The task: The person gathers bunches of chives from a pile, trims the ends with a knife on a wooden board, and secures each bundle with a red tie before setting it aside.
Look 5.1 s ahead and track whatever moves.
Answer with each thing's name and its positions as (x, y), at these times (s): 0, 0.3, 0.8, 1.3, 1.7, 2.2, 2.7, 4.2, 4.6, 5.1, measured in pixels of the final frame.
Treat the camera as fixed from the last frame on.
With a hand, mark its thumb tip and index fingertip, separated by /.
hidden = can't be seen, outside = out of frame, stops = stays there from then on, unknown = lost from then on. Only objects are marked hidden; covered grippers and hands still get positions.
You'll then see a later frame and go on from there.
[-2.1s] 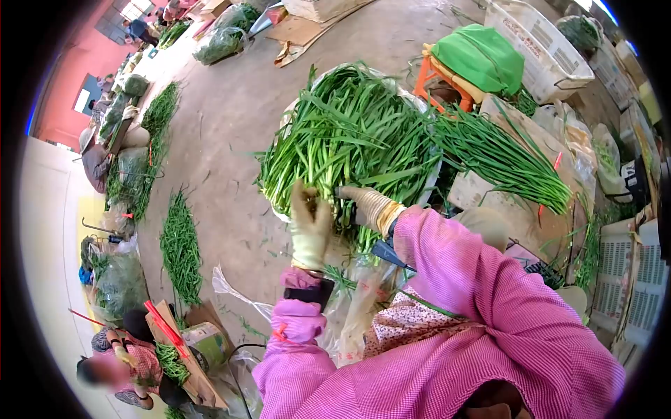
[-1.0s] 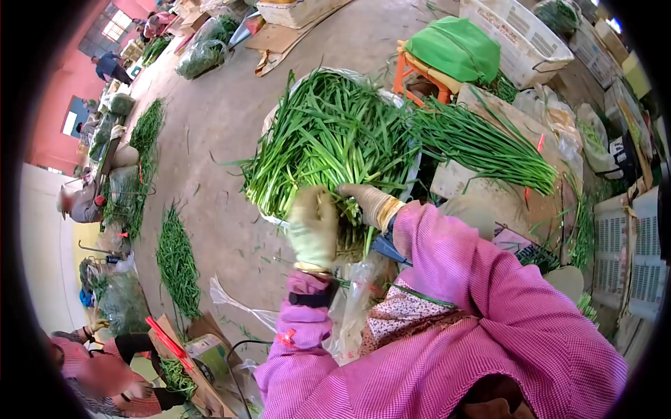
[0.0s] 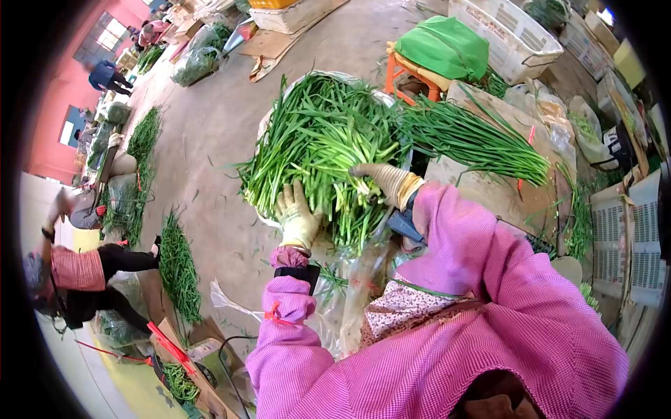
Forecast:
bunch of green chives: (344, 157) (344, 158) (351, 158) (342, 154) (341, 154) (365, 146) (488, 13) (357, 222) (352, 231) (402, 211)
left hand: (322, 203)/(294, 176) (340, 197)/(333, 196) (345, 187)/(340, 191) (337, 210)/(312, 175) (350, 206)/(337, 174) (331, 205)/(299, 171) (330, 204)/(297, 170) (367, 270)/(386, 262) (364, 291)/(371, 272) (417, 311)/(409, 283)
right hand: (349, 168)/(355, 176) (354, 168)/(353, 179) (351, 174)/(353, 183) (341, 183)/(351, 189) (336, 195)/(354, 196) (364, 170)/(360, 174) (526, 99)/(494, 111) (372, 306)/(384, 300) (379, 252)/(387, 264) (486, 251)/(416, 240)

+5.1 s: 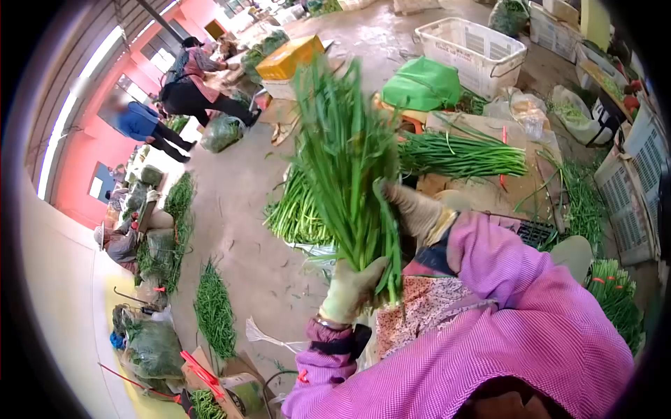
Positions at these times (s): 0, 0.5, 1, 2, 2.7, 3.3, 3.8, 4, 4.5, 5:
bunch of green chives: (348, 178) (554, 101) (547, 124) (530, 227) (551, 221) (493, 218) (477, 238) (474, 240) (481, 229) (464, 217)
left hand: (385, 258)/(381, 244) (558, 151)/(552, 143) (544, 158)/(536, 136) (535, 208)/(549, 213) (554, 236)/(559, 249) (483, 266)/(484, 254) (455, 286)/(460, 260) (451, 281)/(449, 251) (437, 260)/(450, 218) (416, 243)/(431, 199)
right hand: (389, 179)/(359, 192) (571, 114)/(558, 97) (555, 149)/(547, 142) (540, 202)/(532, 195) (524, 284)/(511, 266) (575, 210)/(563, 202) (523, 212)/(526, 202) (557, 197)/(557, 199) (521, 219)/(515, 206) (551, 204)/(548, 192)

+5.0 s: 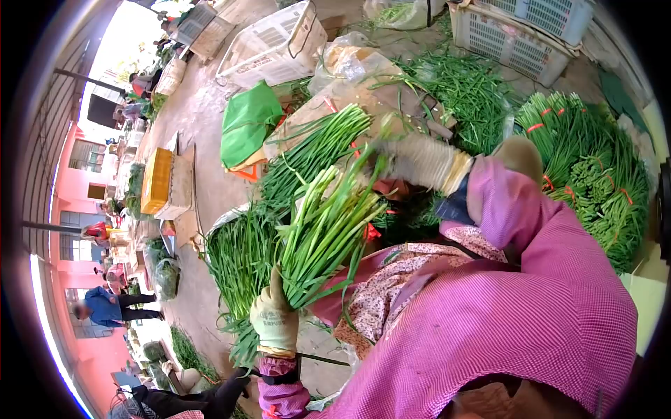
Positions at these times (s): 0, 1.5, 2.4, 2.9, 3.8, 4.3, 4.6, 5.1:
bunch of green chives: (317, 243) (307, 277) (269, 266) (300, 252) (303, 233) (303, 229) (304, 224) (301, 210)
left hand: (298, 297)/(271, 265) (273, 278)/(280, 262) (232, 287)/(227, 266) (241, 278)/(237, 262) (257, 268)/(246, 239) (261, 266)/(249, 237) (257, 262)/(253, 232) (288, 258)/(262, 230)
right hand: (382, 156)/(373, 146) (345, 210)/(333, 216) (442, 128)/(443, 123) (364, 176)/(364, 184) (366, 216)/(364, 203) (354, 190)/(360, 192) (362, 173)/(361, 177) (370, 172)/(368, 152)

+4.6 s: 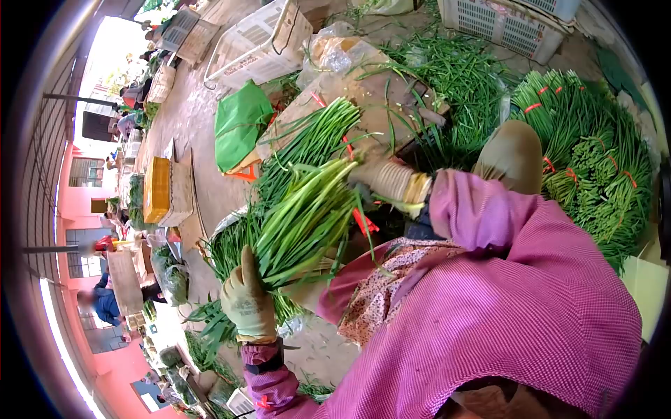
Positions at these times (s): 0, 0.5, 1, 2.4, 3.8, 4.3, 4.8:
bunch of green chives: (296, 230) (292, 215) (298, 227) (332, 242) (334, 233) (325, 239) (333, 239)
left hand: (253, 271)/(245, 243) (283, 265)/(255, 239) (293, 278)/(278, 255) (326, 306)/(332, 299) (321, 302)/(332, 306) (319, 304)/(329, 309) (333, 294)/(340, 289)
right hand: (351, 173)/(351, 176) (357, 173)/(355, 150) (395, 114)/(390, 107) (403, 123)/(405, 123) (398, 123)/(393, 119) (418, 145)/(417, 142) (341, 228)/(336, 212)

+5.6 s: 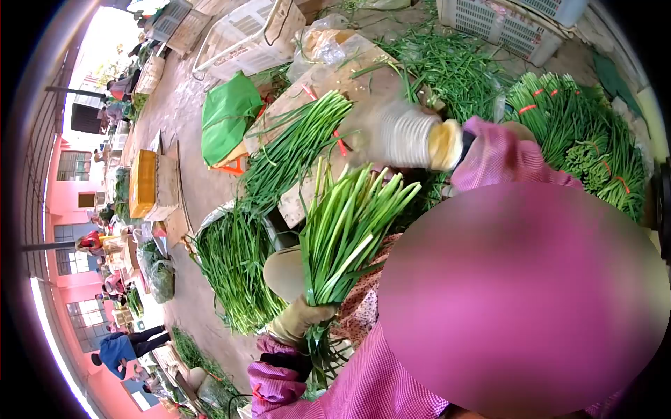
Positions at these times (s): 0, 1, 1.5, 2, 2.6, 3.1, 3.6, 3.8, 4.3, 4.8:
bunch of green chives: (338, 246) (305, 245) (292, 235) (267, 234) (285, 241) (316, 251) (288, 242) (336, 255) (361, 266) (369, 252)
left hand: (334, 310)/(338, 290) (306, 314)/(319, 308) (294, 308)/(311, 289) (281, 306)/(296, 271) (292, 300)/(298, 289) (325, 310)/(326, 288) (314, 304)/(305, 291) (333, 314)/(304, 293) (370, 340)/(344, 300) (364, 276)/(372, 248)
right hand: (359, 148)/(359, 126) (397, 98)/(393, 89) (345, 165)/(343, 152) (378, 169)/(378, 162) (418, 123)/(419, 113) (331, 179)/(328, 194) (359, 212)/(352, 243) (342, 193)/(323, 217) (349, 201)/(332, 220) (349, 212)/(347, 210)

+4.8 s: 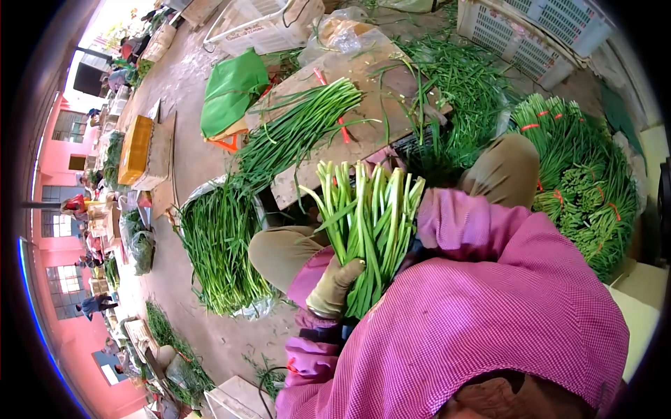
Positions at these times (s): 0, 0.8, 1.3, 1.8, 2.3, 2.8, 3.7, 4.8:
bunch of green chives: (365, 239) (369, 246) (367, 246) (376, 238) (366, 240) (361, 242) (356, 244) (350, 242)
left hand: (359, 261)/(367, 236) (346, 252)/(358, 243) (336, 248)/(355, 237) (353, 260)/(350, 227) (341, 250)/(355, 243) (343, 251)/(354, 238) (356, 268)/(356, 241) (341, 263)/(358, 258)
right hand: (349, 196)/(346, 194) (429, 98)/(433, 79) (366, 177)/(362, 173) (382, 181)/(377, 169) (436, 113)/(435, 90) (408, 180)/(409, 176) (375, 170)/(380, 177) (393, 132)/(396, 125)

